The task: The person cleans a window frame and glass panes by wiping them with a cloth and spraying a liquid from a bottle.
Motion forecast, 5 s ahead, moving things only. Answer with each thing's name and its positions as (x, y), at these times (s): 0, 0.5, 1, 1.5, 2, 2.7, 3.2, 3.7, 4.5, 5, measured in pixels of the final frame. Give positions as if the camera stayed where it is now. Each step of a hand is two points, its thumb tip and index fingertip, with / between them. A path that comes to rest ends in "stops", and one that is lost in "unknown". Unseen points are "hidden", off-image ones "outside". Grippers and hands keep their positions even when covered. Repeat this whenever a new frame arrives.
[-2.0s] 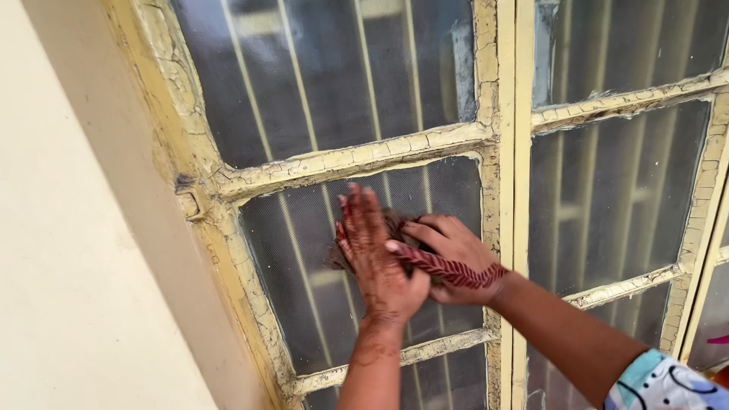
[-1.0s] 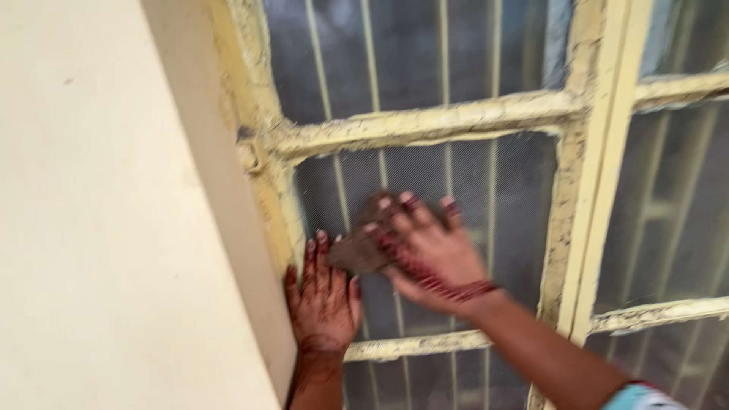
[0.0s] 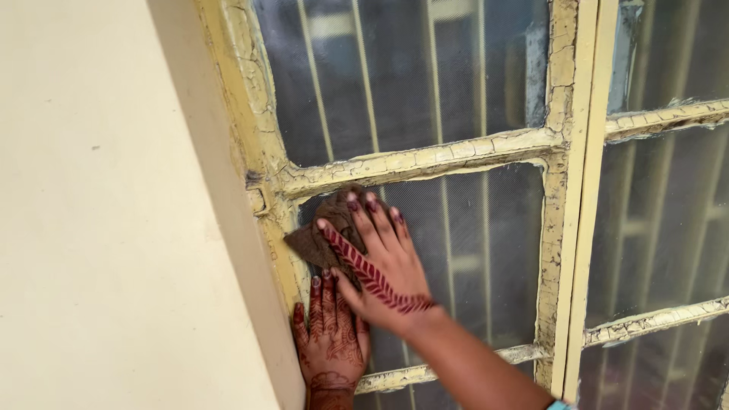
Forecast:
brown cloth: (333, 230) (394, 237) (442, 233) (482, 249) (473, 287) (423, 324) (416, 398) (425, 382) (475, 394) (455, 401)
left hand: (359, 312)/(336, 275) (359, 310)/(339, 273) (358, 313)/(336, 274) (358, 311)/(337, 272) (357, 311)/(336, 272) (357, 307)/(338, 269) outside/(403, 381) (411, 408)/(397, 373) outside outside
right hand: (348, 262)/(348, 212) (399, 272)/(401, 236) (431, 277)/(434, 237) (462, 285)/(470, 243) (463, 319)/(457, 279) (426, 355)/(427, 317) outside/(416, 408) outside/(416, 383) (472, 405)/(482, 389) outside/(459, 395)

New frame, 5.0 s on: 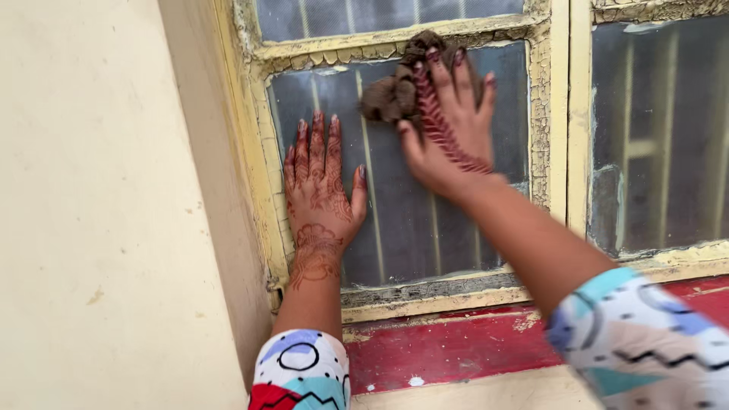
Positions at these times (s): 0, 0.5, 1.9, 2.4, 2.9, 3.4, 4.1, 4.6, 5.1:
brown cloth: (410, 82) (403, 67) (393, 174) (409, 231) (430, 173) (593, 203) outside outside outside
left hand: (355, 168)/(330, 115) (405, 177)/(412, 89) (381, 205)/(399, 121) (392, 260)/(404, 178) (424, 211)/(428, 131) (573, 244)/(605, 164) outside outside outside
right hand: (404, 126)/(414, 68) (401, 129)/(403, 70) (464, 79)/(486, 11) (465, 85)/(487, 18) (466, 95)/(486, 29) (644, 140)/(667, 85) outside outside outside

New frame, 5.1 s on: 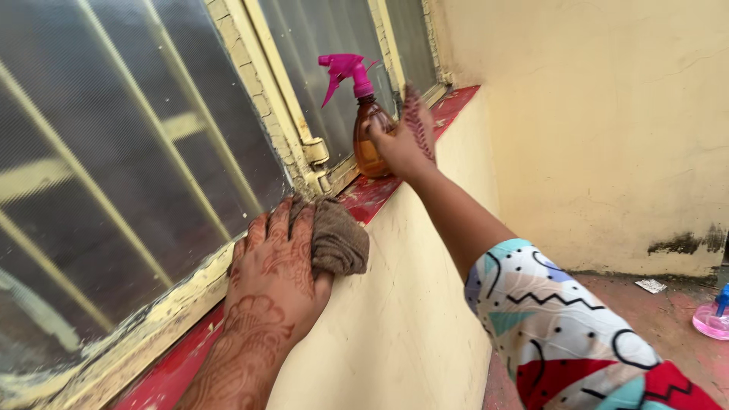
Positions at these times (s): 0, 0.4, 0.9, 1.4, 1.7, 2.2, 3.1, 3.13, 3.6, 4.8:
brown cloth: (328, 235) (329, 236) (327, 237) (311, 245) (294, 295) outside hidden hidden hidden hidden
amber spray bottle with pink trigger: (370, 123) (369, 119) (366, 128) (344, 143) (279, 161) outside hidden hidden hidden hidden
left hand: (326, 269)/(305, 200) (327, 271)/(307, 199) (328, 271)/(307, 199) (320, 270)/(285, 204) (299, 311)/(223, 215) outside unknown
right hand: (362, 122)/(402, 93) (353, 145)/(384, 117) (347, 150)/(374, 123) (323, 173)/(362, 126) (254, 206)/(312, 134) outside unknown

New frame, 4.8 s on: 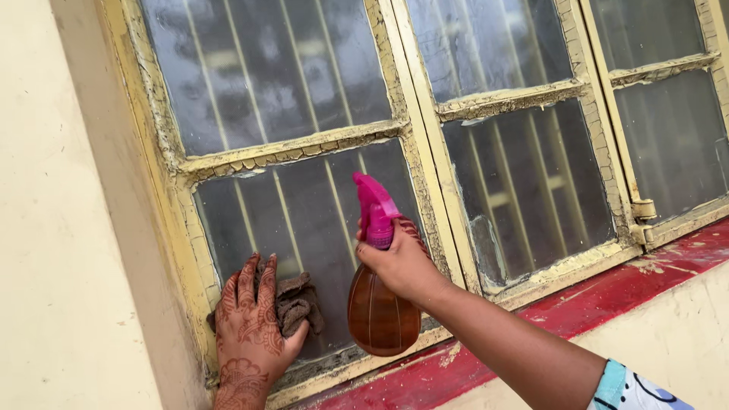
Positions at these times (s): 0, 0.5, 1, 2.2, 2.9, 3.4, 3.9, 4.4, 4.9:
brown cloth: (281, 305) (280, 308) (280, 308) (280, 311) (282, 310) (283, 310) (300, 307) (504, 289) (560, 289)
amber spray bottle with pink trigger: (382, 276) (389, 290) (405, 287) (397, 282) (397, 280) (408, 278) (470, 257) (565, 238) (608, 238)
right hand: (357, 246)/(357, 234) (363, 266)/(362, 251) (381, 261)/(385, 254) (370, 260)/(374, 249) (371, 260)/(371, 246) (385, 255)/(382, 235) (449, 234)/(446, 213) (539, 213)/(540, 193) (581, 211)/(582, 197)

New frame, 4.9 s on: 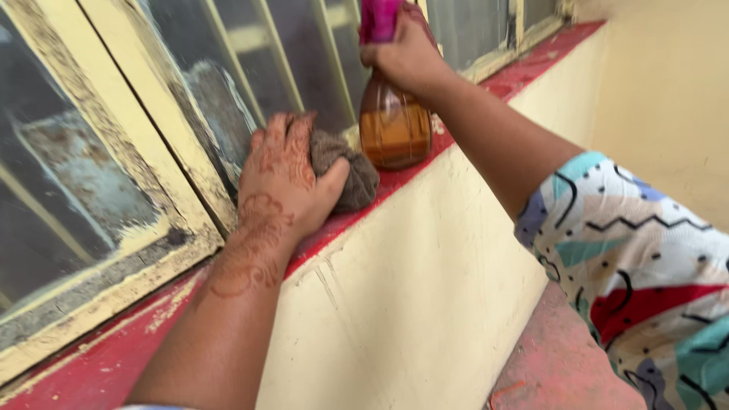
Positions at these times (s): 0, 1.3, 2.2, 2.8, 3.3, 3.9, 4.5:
brown cloth: (334, 171) outside outside outside outside outside hidden
left hand: (343, 164)/(308, 112) outside outside outside outside outside unknown
right hand: (364, 58)/(367, 38) outside outside outside outside outside unknown

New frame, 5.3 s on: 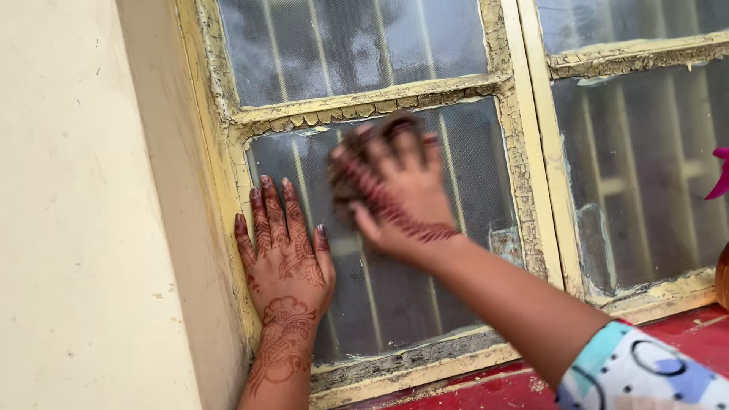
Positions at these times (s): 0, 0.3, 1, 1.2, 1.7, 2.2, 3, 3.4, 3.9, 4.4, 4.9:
brown cloth: (370, 169) (466, 152) (449, 155) (372, 151) (356, 236) (474, 180) (412, 297) (367, 140) (432, 146) (272, 185) (321, 186)
left hand: (317, 230)/(282, 180) (320, 233)/(284, 185) (320, 240)/(280, 192) (317, 243)/(279, 194) (310, 248)/(273, 198) (307, 240)/(276, 196) (311, 242)/(283, 195) (311, 240)/(282, 196) (310, 242)/(279, 199) (345, 265)/(285, 208) (354, 226)/(340, 164)
right hand: (360, 207)/(353, 142) (439, 169)/(461, 109) (425, 162)/(437, 110) (354, 177)/(351, 137) (357, 284)/(321, 241) (462, 212)/(441, 165) (409, 325)/(375, 295) (347, 168)/(337, 112) (407, 159)/(404, 108) (293, 217)/(279, 185) (422, 171)/(413, 125)

